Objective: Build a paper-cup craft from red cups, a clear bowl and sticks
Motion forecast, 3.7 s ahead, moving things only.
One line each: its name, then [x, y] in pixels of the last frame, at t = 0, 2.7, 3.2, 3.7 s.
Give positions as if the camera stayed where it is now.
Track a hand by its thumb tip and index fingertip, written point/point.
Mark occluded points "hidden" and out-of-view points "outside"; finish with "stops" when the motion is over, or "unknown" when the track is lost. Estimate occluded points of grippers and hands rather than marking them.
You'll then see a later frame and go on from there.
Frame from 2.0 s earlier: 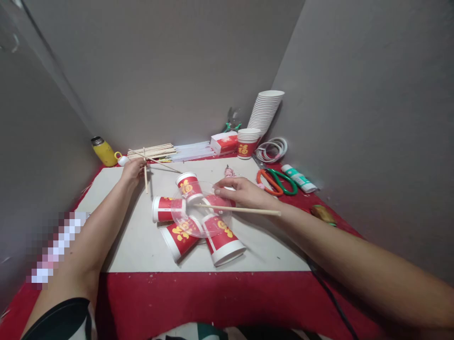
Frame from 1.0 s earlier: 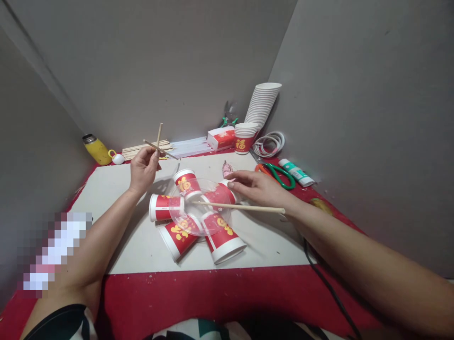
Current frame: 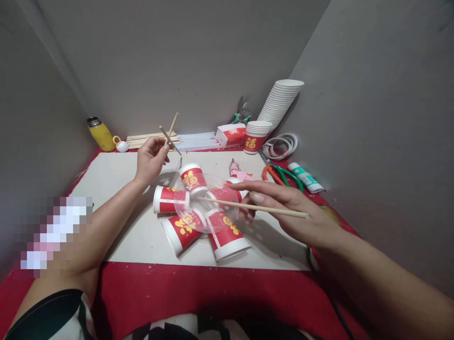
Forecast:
red paper-cup wheel with clear plastic discs: [203, 207] [204, 174] [206, 175] [202, 177]
crossed wooden stick frame: [168, 138] [171, 123] [180, 118] [176, 122]
long wooden axle stick: [255, 208] [236, 206] [244, 212] [242, 204]
left hand: [173, 144]/[167, 145] [178, 154]/[176, 146] [177, 156]/[180, 147] [181, 162]/[186, 145]
right hand: [249, 195]/[228, 190] [234, 208]/[229, 206] [236, 207]/[228, 205] [238, 205]/[229, 202]

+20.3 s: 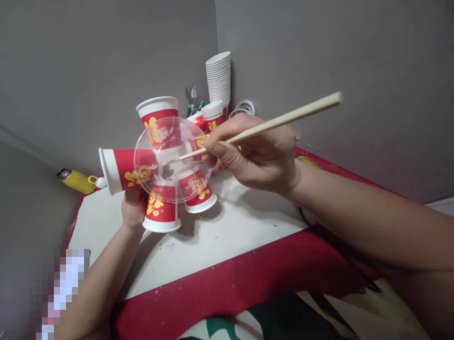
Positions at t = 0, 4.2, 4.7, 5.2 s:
red paper-cup wheel with clear plastic discs: [170, 165] [190, 173] [180, 180] [175, 181]
long wooden axle stick: [247, 134] [167, 148] [164, 153] [151, 159]
left hand: [142, 174]/[148, 170] [156, 212]/[157, 188] [136, 204]/[133, 172] [139, 185]/[153, 176]
right hand: [212, 151]/[205, 154] [189, 169]/[186, 165] [191, 166]/[179, 165] [186, 180]/[203, 185]

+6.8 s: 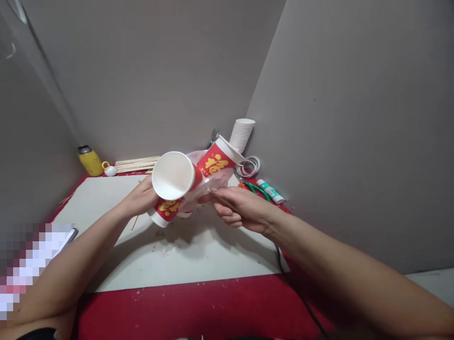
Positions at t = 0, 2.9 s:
left hand: [176, 188]/[182, 182] [190, 198]/[188, 173]

